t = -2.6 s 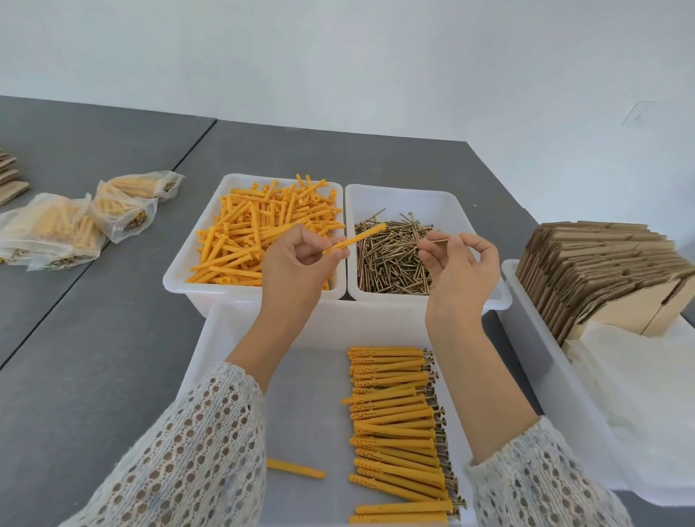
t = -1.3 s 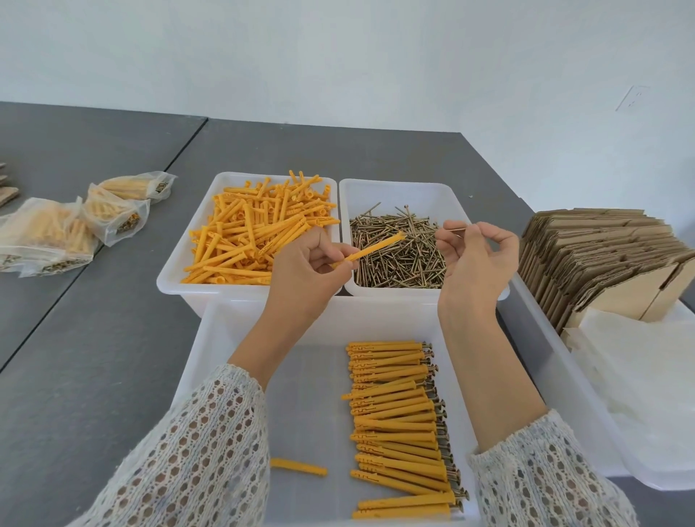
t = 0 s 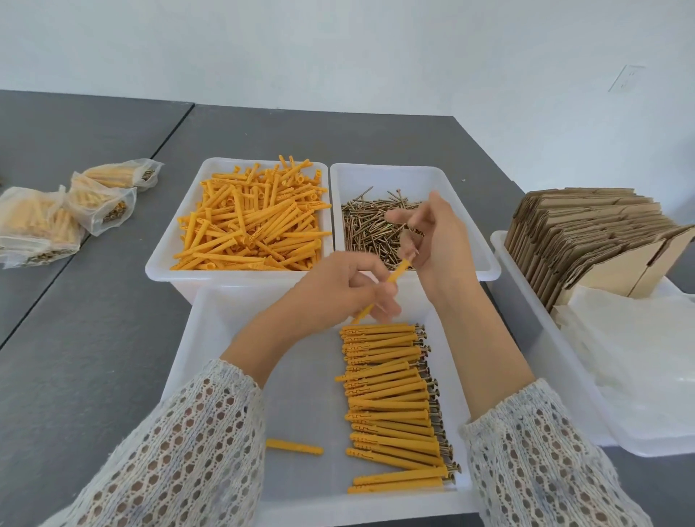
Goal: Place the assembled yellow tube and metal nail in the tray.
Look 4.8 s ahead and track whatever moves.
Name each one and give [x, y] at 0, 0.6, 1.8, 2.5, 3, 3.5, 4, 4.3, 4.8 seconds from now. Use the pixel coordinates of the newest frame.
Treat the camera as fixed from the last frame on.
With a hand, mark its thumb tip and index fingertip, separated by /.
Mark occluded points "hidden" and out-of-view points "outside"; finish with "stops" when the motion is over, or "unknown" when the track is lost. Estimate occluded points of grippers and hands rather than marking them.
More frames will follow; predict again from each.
yellow plastic tube: hidden hidden hidden [339, 237] [341, 250] [344, 247] [326, 215] [377, 281] hidden
metal nail: hidden hidden hidden [403, 224] [398, 216] [390, 215] [348, 233] [407, 277] hidden
left hand: [394, 285]/[387, 293] [399, 344]/[389, 334] [297, 248]/[302, 240] [340, 236]/[338, 238] [348, 247]/[341, 252] [348, 245]/[343, 251] [330, 217]/[330, 226] [397, 278]/[386, 282] [432, 346]/[422, 336]
right hand: [427, 196]/[413, 224] [426, 229]/[411, 236] [412, 247]/[411, 259] [416, 209]/[410, 211] [412, 198]/[403, 209] [406, 199]/[397, 206] [362, 210]/[364, 219] [430, 205]/[422, 215] [428, 209]/[421, 220]

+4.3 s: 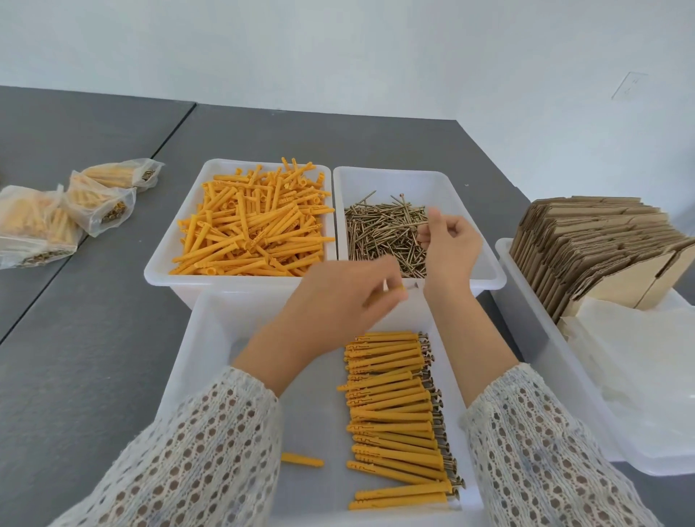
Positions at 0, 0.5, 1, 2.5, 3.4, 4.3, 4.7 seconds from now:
yellow plastic tube: hidden hidden hidden [351, 238] [351, 232] [407, 349] hidden
metal nail: [421, 224] [422, 226] [418, 228] [407, 227] [409, 227] [431, 351] hidden
left hand: [403, 287]/[391, 291] [436, 356]/[426, 345] [278, 243]/[268, 213] [324, 218]/[324, 234] [320, 228]/[337, 227] [404, 362]/[392, 358] [409, 348]/[376, 346]
right hand: [435, 211]/[427, 222] [434, 215]/[426, 226] [432, 215]/[425, 226] [422, 209]/[410, 224] [437, 212]/[423, 225] [448, 211]/[419, 217] [439, 211]/[412, 219]

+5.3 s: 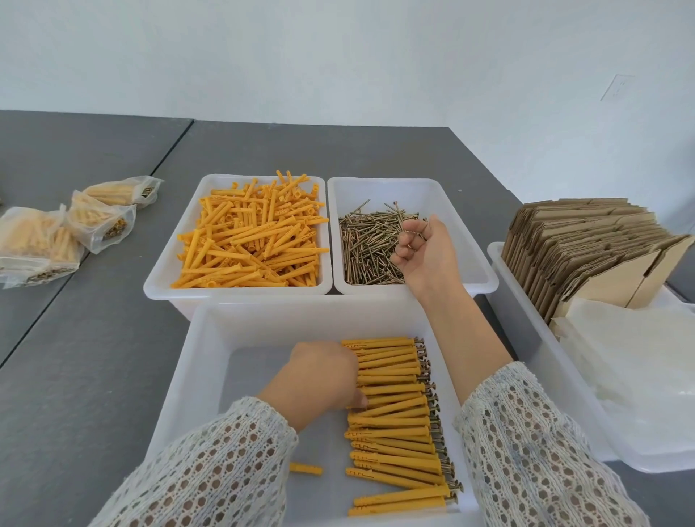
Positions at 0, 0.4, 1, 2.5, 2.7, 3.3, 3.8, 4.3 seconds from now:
metal nail: hidden hidden hidden hidden [430, 230] [428, 241] [417, 242] [382, 244]
left hand: [368, 395]/[336, 379] [373, 389]/[335, 376] [359, 375]/[334, 379] [406, 324]/[378, 337] [327, 238]/[330, 254] [267, 264]/[288, 261] [302, 248]/[289, 260] [351, 271]/[348, 268]
right hand: [427, 219]/[402, 226] [411, 236]/[405, 245] [400, 273]/[396, 279] [414, 218]/[403, 227] [415, 222]/[418, 221] [421, 238]/[403, 239] [426, 232]/[392, 245] [405, 229]/[385, 241]

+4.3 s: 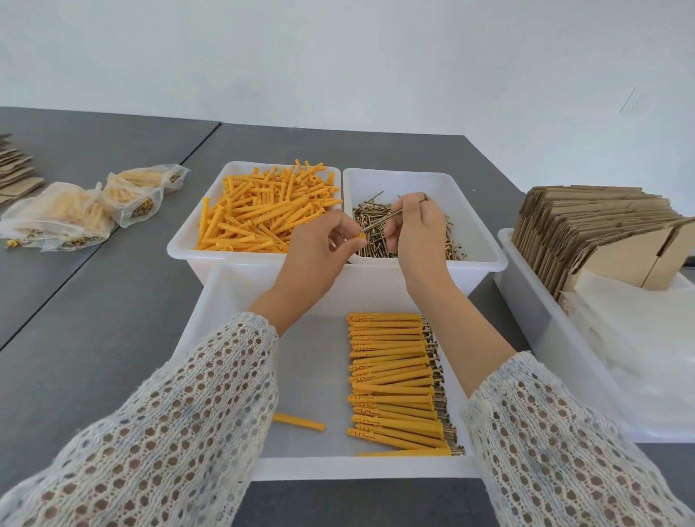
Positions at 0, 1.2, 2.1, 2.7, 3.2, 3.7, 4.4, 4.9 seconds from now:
yellow plastic tube: hidden hidden hidden hidden [327, 212] [345, 230] [366, 221] [362, 221]
left hand: [362, 240]/[359, 237] [385, 212]/[380, 216] [409, 280]/[409, 290] [311, 236]/[307, 252] [330, 207]/[334, 212] [352, 206]/[343, 232] [343, 230]/[361, 225] [340, 229]/[357, 228]
right hand: [414, 200]/[395, 211] [451, 176]/[407, 200] [434, 222]/[423, 223] [404, 250]/[408, 263] [396, 217]/[406, 239] [407, 215]/[414, 203] [404, 201]/[392, 196] [404, 198]/[397, 198]

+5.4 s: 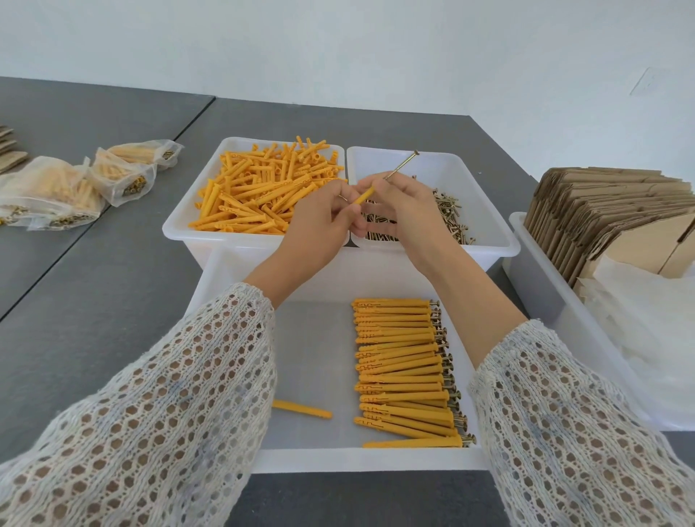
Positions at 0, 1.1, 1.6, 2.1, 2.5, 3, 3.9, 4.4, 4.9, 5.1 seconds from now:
yellow plastic tube: [362, 198] [401, 402] hidden hidden hidden hidden hidden hidden hidden hidden
metal nail: [397, 168] [452, 388] hidden hidden hidden hidden hidden hidden hidden hidden
yellow plastic tube: hidden hidden hidden hidden hidden hidden [352, 197] [344, 187] [341, 184] [336, 196]
metal nail: hidden hidden hidden hidden hidden hidden [395, 190] [368, 162] [370, 153] [360, 151]
left hand: [354, 206]/[356, 211] [441, 399]/[431, 389] [401, 234]/[404, 252] [317, 217]/[308, 224] [315, 221]/[313, 224] [320, 206]/[312, 224] [349, 197]/[340, 215] [341, 188]/[345, 211] [335, 183]/[345, 207] [332, 180]/[338, 207]
right hand: [377, 181]/[361, 188] [437, 200]/[428, 190] [419, 203]/[410, 208] [395, 231]/[398, 237] [396, 231]/[399, 239] [405, 218]/[402, 227] [414, 168]/[389, 167] [372, 192]/[348, 168] [364, 189]/[349, 149] [353, 195]/[335, 158]

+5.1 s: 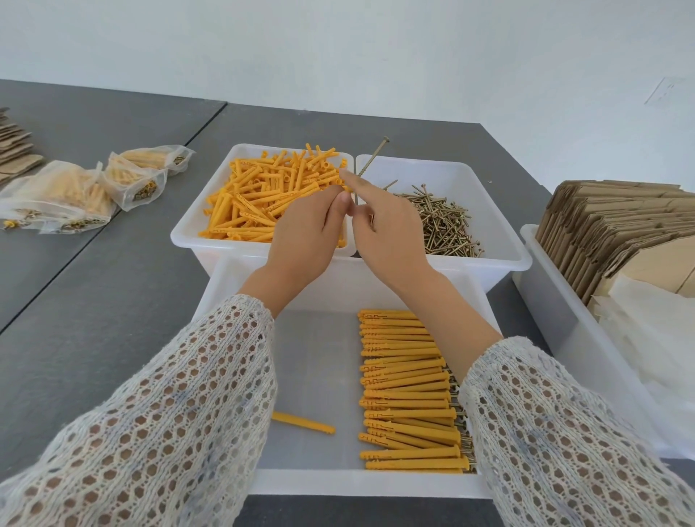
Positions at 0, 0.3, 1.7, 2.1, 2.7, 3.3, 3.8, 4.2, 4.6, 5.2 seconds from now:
yellow plastic tube: [344, 206] [341, 221] [415, 280] hidden hidden hidden hidden hidden hidden hidden
metal nail: [370, 162] [368, 157] [449, 271] [463, 385] hidden hidden hidden hidden hidden hidden
yellow plastic tube: hidden hidden hidden hidden hidden hidden hidden [356, 225] [371, 234] [370, 229]
left hand: [341, 191]/[347, 217] [335, 184]/[346, 199] [434, 276]/[417, 300] [457, 387]/[422, 383] [462, 376]/[449, 375] [315, 225]/[296, 212] [308, 217]/[314, 225] [347, 220]/[352, 222] [369, 226]/[364, 232] [369, 223]/[363, 230]
right hand: [362, 206]/[344, 169] [352, 213]/[332, 164] [431, 212]/[417, 203] [426, 215]/[411, 207] [427, 209]/[416, 203] [389, 236]/[395, 247] [390, 228]/[399, 245] [396, 186]/[407, 220] [396, 179]/[403, 208] [403, 179]/[408, 203]

